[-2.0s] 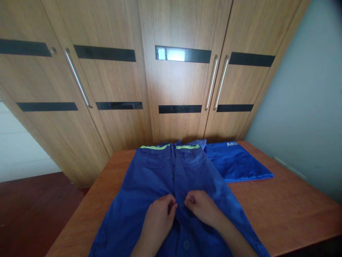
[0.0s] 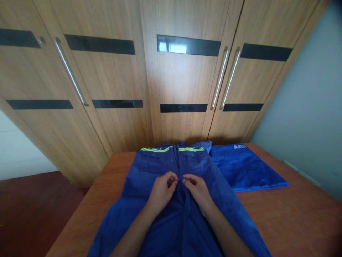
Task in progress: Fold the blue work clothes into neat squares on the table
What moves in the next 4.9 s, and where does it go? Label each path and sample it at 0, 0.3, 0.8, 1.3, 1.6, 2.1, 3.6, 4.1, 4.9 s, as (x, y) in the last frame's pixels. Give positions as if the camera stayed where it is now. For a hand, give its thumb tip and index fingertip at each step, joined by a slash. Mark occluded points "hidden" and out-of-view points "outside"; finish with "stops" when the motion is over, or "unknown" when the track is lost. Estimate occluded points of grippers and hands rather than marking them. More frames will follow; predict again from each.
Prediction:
blue work shirt with reflective stripe: (178, 200) (179, 200) (179, 199) (179, 199) (179, 201) (178, 203) (177, 190) stops
left hand: (177, 182)/(179, 182) (176, 183)/(179, 183) (181, 182)/(178, 183) (179, 183)/(179, 184) (177, 185)/(178, 186) (175, 187)/(174, 190) (172, 172)/(176, 170) (175, 169)/(176, 169) (176, 164)/(174, 167)
right hand: (182, 180)/(181, 178) (181, 180)/(179, 180) (182, 184)/(180, 183) (182, 180)/(183, 183) (184, 184)/(183, 186) (182, 177)/(183, 180) (181, 166)/(179, 164) (180, 166)/(177, 165) (177, 175)/(174, 166)

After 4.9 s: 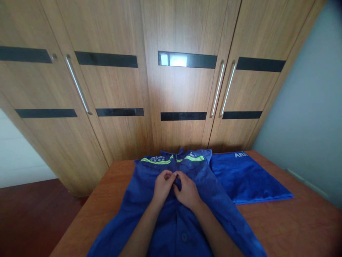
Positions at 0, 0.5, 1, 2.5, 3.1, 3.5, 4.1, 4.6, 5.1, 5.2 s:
left hand: (176, 174)/(174, 176) (175, 177)/(175, 176) (173, 179)/(175, 174) (176, 161)/(174, 160) (174, 168)/(177, 166) (174, 169)/(177, 166) (175, 169)/(177, 167) (176, 170)/(176, 168) (176, 166)/(175, 166) (176, 166)/(175, 166)
right hand: (177, 185)/(174, 175) (180, 176)/(178, 178) (179, 178)/(179, 182) (186, 163)/(185, 164) (183, 166)/(181, 162) (180, 170)/(177, 166) (180, 171)/(178, 166) (179, 172)/(177, 165) (175, 176)/(175, 164) (175, 177)/(174, 165)

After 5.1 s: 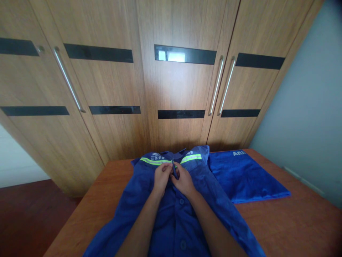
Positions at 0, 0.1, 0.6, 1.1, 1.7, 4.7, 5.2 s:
blue work shirt with reflective stripe: (175, 204) (175, 204) (175, 204) (175, 204) (171, 205) (164, 209) (164, 211)
left hand: (173, 166)/(173, 166) (173, 165)/(173, 166) (173, 169)/(171, 166) (172, 169)/(172, 168) (155, 174)/(158, 172) unknown
right hand: (173, 176)/(172, 164) (173, 177)/(172, 164) (177, 169)/(174, 169) (178, 166)/(176, 171) (187, 172)/(182, 167) (201, 164)/(201, 168) (199, 172)/(203, 171)

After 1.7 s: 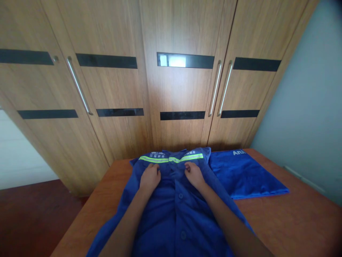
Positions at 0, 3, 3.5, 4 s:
blue work shirt with reflective stripe: (173, 201) (167, 206) stops
right hand: (189, 170)/(184, 166) (202, 163)/(202, 167) (200, 170)/(204, 170) (211, 155)/(210, 150)

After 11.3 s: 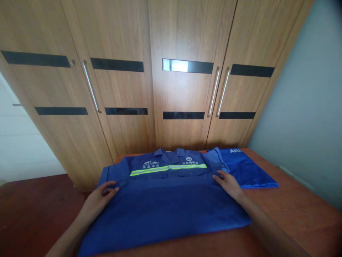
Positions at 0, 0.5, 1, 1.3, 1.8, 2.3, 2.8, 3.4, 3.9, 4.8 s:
blue work shirt with reflective stripe: (169, 198) (168, 196) (168, 199) (167, 198) (168, 198) (168, 196) (167, 199) (165, 202) stops
left hand: (122, 187)/(118, 184) (104, 213)/(106, 203) unknown
right hand: (214, 175)/(215, 175) (233, 197)/(229, 195) (224, 186)/(224, 189) (220, 180)/(219, 177) (220, 182)/(219, 173) (179, 213)/(175, 194) (190, 217)/(188, 196) (213, 175)/(210, 175) (220, 161)/(220, 164) (225, 163)/(222, 165)

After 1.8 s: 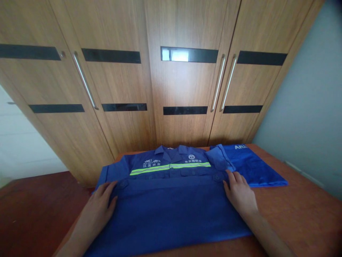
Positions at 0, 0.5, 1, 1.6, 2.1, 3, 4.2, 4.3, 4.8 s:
left hand: (117, 194)/(119, 182) (174, 218)/(179, 196) (160, 233)/(165, 208) (179, 222)/(180, 197) (192, 210)/(191, 189) (193, 210)/(190, 189) (187, 207)/(187, 188) stops
right hand: (225, 181)/(223, 172) (181, 215)/(176, 195) (193, 219)/(190, 196) (217, 174)/(214, 174) (223, 158)/(223, 161) (229, 160)/(226, 163) (194, 180)/(194, 167) (194, 188)/(191, 173) (225, 163)/(221, 161)

